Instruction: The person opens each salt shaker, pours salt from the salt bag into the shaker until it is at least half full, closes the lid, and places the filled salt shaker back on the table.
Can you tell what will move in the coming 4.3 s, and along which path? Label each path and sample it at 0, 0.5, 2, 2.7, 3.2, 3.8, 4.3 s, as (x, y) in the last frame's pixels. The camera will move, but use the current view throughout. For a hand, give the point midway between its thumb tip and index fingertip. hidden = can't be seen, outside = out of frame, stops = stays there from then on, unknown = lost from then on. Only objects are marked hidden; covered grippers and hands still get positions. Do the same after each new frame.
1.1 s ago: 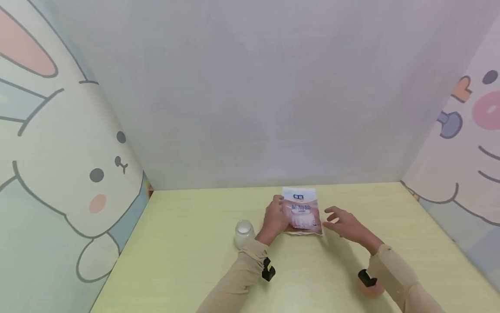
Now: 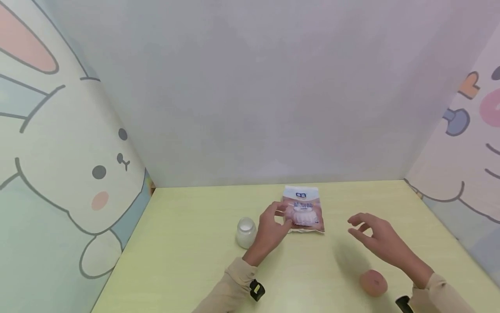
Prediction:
pink salt shaker lid: (373, 283) (373, 283) (372, 282) (372, 280) (371, 271) (365, 260) (359, 251)
left hand: (291, 214) (286, 222) (252, 224) (240, 224) (242, 227) (244, 230) (244, 231)
right hand: (352, 229) (358, 245) (368, 284) (369, 282) (367, 273) (365, 259) (358, 251)

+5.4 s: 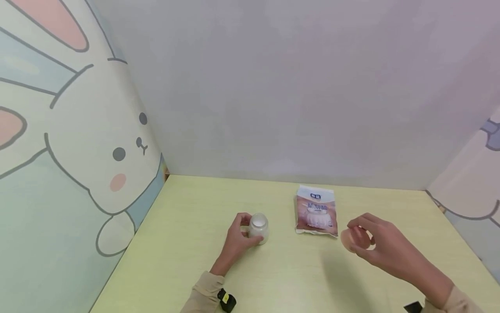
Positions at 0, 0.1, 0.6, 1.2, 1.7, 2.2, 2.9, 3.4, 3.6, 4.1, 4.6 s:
pink salt shaker lid: (355, 238) (351, 236) (339, 224) (322, 212) (309, 207) (296, 205) (281, 207) (268, 211) (264, 213) (258, 217) (258, 217)
right hand: (353, 242) (350, 240) (338, 227) (320, 215) (304, 210) (292, 208) (275, 210) (262, 214) (258, 215) (254, 220) unknown

